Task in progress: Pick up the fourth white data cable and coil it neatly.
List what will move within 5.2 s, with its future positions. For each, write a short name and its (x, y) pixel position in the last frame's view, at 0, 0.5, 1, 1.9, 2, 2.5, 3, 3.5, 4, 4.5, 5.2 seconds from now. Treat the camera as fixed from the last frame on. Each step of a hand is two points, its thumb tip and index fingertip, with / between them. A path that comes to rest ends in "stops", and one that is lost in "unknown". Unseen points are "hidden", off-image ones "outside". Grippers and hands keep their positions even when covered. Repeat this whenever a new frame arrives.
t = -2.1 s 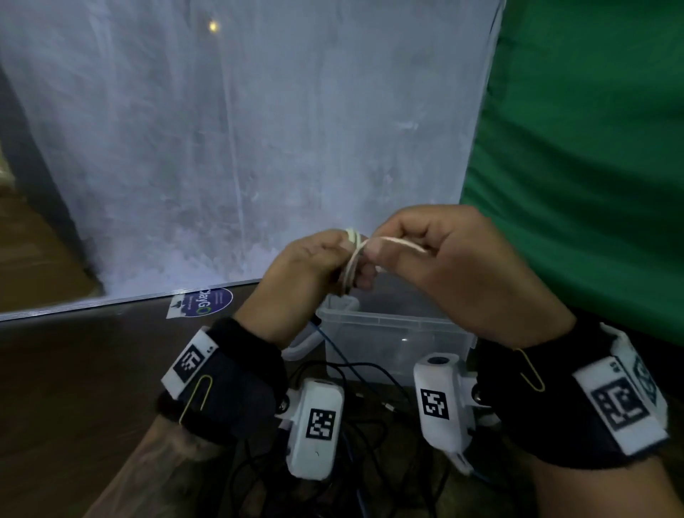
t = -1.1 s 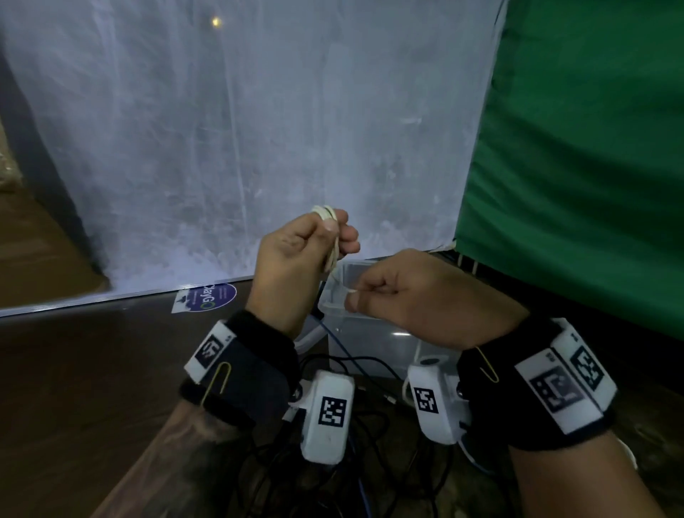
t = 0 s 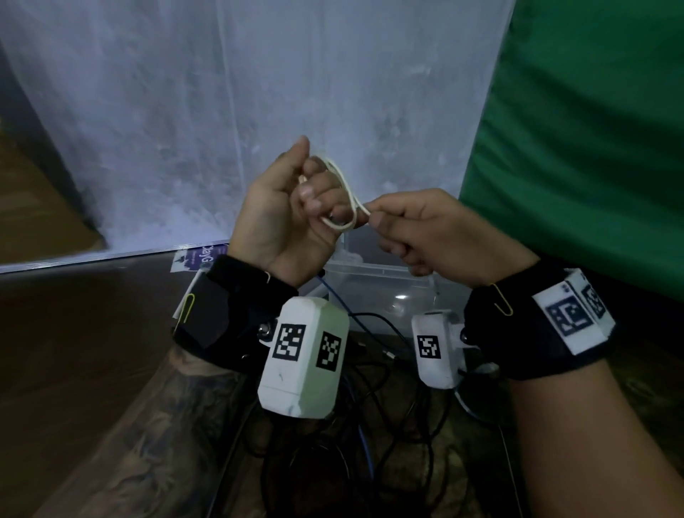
white data cable: (340, 195) (347, 195) (368, 195) (340, 187) (347, 189) (360, 202) (361, 198) (362, 182) (367, 183) (357, 207) (382, 222)
left hand: (311, 143)/(312, 170) (319, 151)/(303, 188) (341, 165)/(363, 186) (300, 157)/(320, 148) (309, 158)/(327, 151) (327, 173)/(347, 165) (323, 171)/(339, 164) (323, 152)/(346, 144) (388, 185)/(375, 150) (364, 188)/(353, 179) (372, 191)/(381, 213)
right hand: (374, 213)/(359, 229) (380, 213)/(361, 214) (390, 191)/(408, 224) (395, 193)/(384, 190) (394, 186)/(388, 173) (374, 180)/(376, 150) (340, 238)/(379, 131) (365, 178)/(373, 185) (406, 147)/(372, 181) (380, 170)/(371, 173) (471, 118)/(457, 115)

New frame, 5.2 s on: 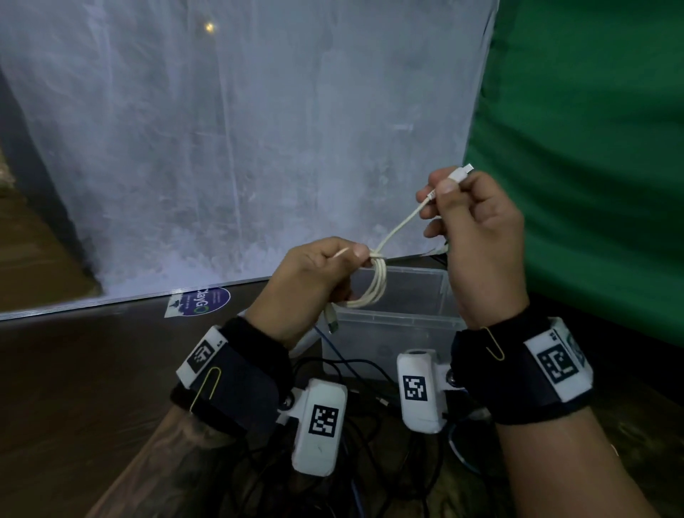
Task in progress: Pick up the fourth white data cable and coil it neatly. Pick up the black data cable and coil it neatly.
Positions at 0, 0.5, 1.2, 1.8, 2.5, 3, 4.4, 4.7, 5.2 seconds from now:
white data cable: (369, 274) (342, 251) (346, 251) (327, 258) (368, 298) (533, 422) outside stops
black data cable: hidden hidden hidden hidden hidden (420, 448) (559, 215) (456, 275) (475, 265)
left hand: (358, 247)/(367, 266) (322, 222)/(339, 237) (328, 222)/(344, 234) (309, 222)/(324, 240) (363, 261)/(372, 279) (415, 410)/(398, 414) (339, 273)/(354, 297) (483, 436)/(464, 439) outside
right hand: (443, 185)/(431, 182) (364, 245)/(357, 239) (334, 261)/(341, 264) (356, 280)/(343, 250) (381, 286)/(392, 278) (539, 394)/(533, 395) (560, 193)/(543, 204) (477, 216)/(463, 231) (521, 172)/(512, 185)

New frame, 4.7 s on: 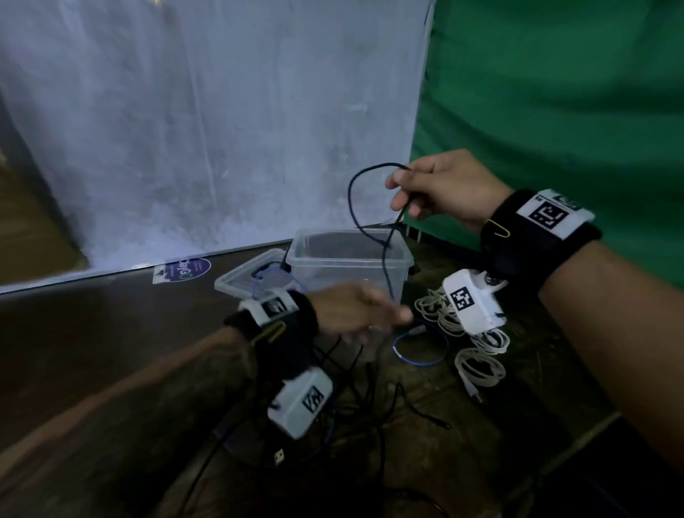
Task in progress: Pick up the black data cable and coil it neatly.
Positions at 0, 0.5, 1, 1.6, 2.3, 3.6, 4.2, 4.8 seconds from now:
black data cable: (387, 219) (400, 211) (373, 236) (388, 202) (440, 126) (371, 195) (342, 190) (304, 228)
left hand: (404, 319)/(395, 328) (393, 389)/(411, 400) (362, 236)/(373, 244) (317, 224)/(326, 240) (311, 239)/(320, 253) (310, 183)/(316, 207) (305, 211)/(308, 225) (301, 206)/(311, 206)
right hand: (398, 176)/(390, 187) (426, 145)/(419, 154) (364, 226)/(380, 241) (387, 160)/(413, 176) (468, 63)/(460, 92) (380, 133)/(380, 104) (383, 162)/(382, 176) (311, 255)/(330, 268)

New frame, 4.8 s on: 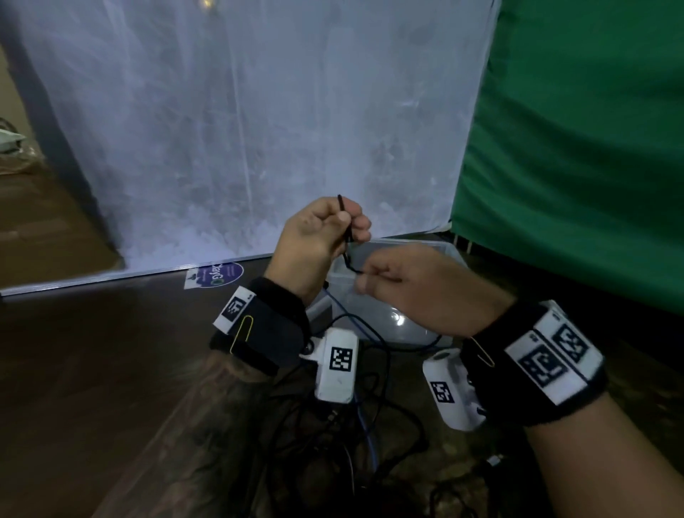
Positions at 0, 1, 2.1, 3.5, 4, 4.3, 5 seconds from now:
black data cable: (348, 244) (347, 222) (356, 235) (315, 212) (360, 248) (356, 214) (358, 252)
left hand: (346, 216)/(358, 216) (345, 213)/(356, 204) (354, 226)/(372, 232) (306, 196)/(318, 185) (364, 232)/(378, 251) (342, 198)/(362, 198) (366, 229)/(380, 252)
right hand: (357, 278)/(379, 293) (369, 232)/(356, 237) (377, 208)/(377, 217) (336, 256)/(354, 275) (379, 214)/(384, 226) (378, 203)/(364, 216) (377, 218)/(380, 232)

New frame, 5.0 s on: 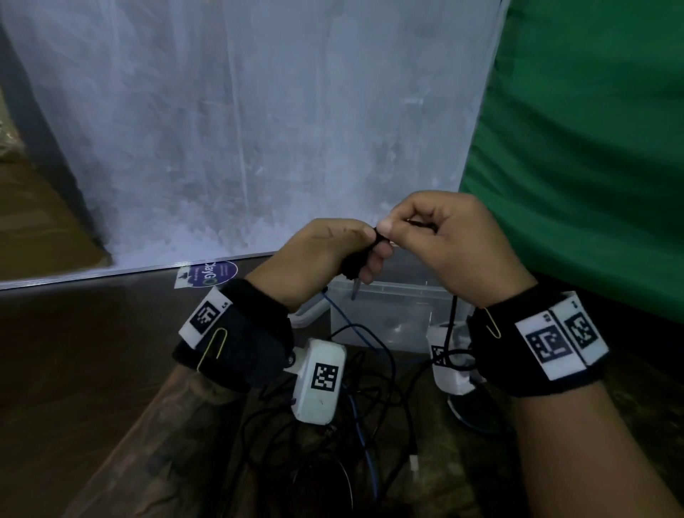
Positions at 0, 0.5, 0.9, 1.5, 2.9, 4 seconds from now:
black data cable: (361, 256) (313, 201) (325, 214) (388, 231) (370, 234) (324, 218)
left hand: (370, 232)/(385, 257) (296, 174)/(315, 168) (318, 188)/(337, 194) (378, 220)/(362, 253) (371, 229)/(354, 254) (306, 178)/(299, 212)
right hand: (383, 221)/(386, 236) (346, 245)/(339, 259) (352, 260)/(370, 280) (397, 217)/(391, 223) (383, 238)/(384, 241) (374, 234)/(365, 239)

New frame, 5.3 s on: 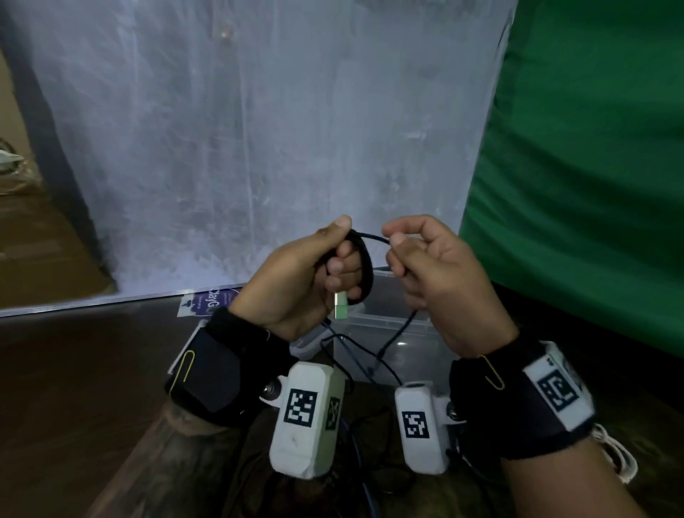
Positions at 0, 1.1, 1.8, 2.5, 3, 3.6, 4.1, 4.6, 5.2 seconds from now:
black data cable: (359, 265) (354, 253) (363, 259) (381, 271) (371, 261) (364, 256) (374, 261) (361, 270) (368, 393)
left hand: (349, 221)/(342, 255) (332, 223)/(353, 215) (336, 221)/(354, 225) (365, 235)/(383, 238) (344, 219)/(365, 219) (339, 223)/(354, 222) (394, 258)/(378, 226) (379, 258)/(365, 242) (354, 359)/(347, 369)
right hand: (397, 236)/(384, 235) (375, 248)/(356, 236) (418, 232)/(419, 231) (417, 238)/(418, 234) (398, 247)/(386, 236) (335, 290)/(384, 203) (408, 221)/(386, 236) (399, 238)/(388, 228) (383, 350)/(383, 357)

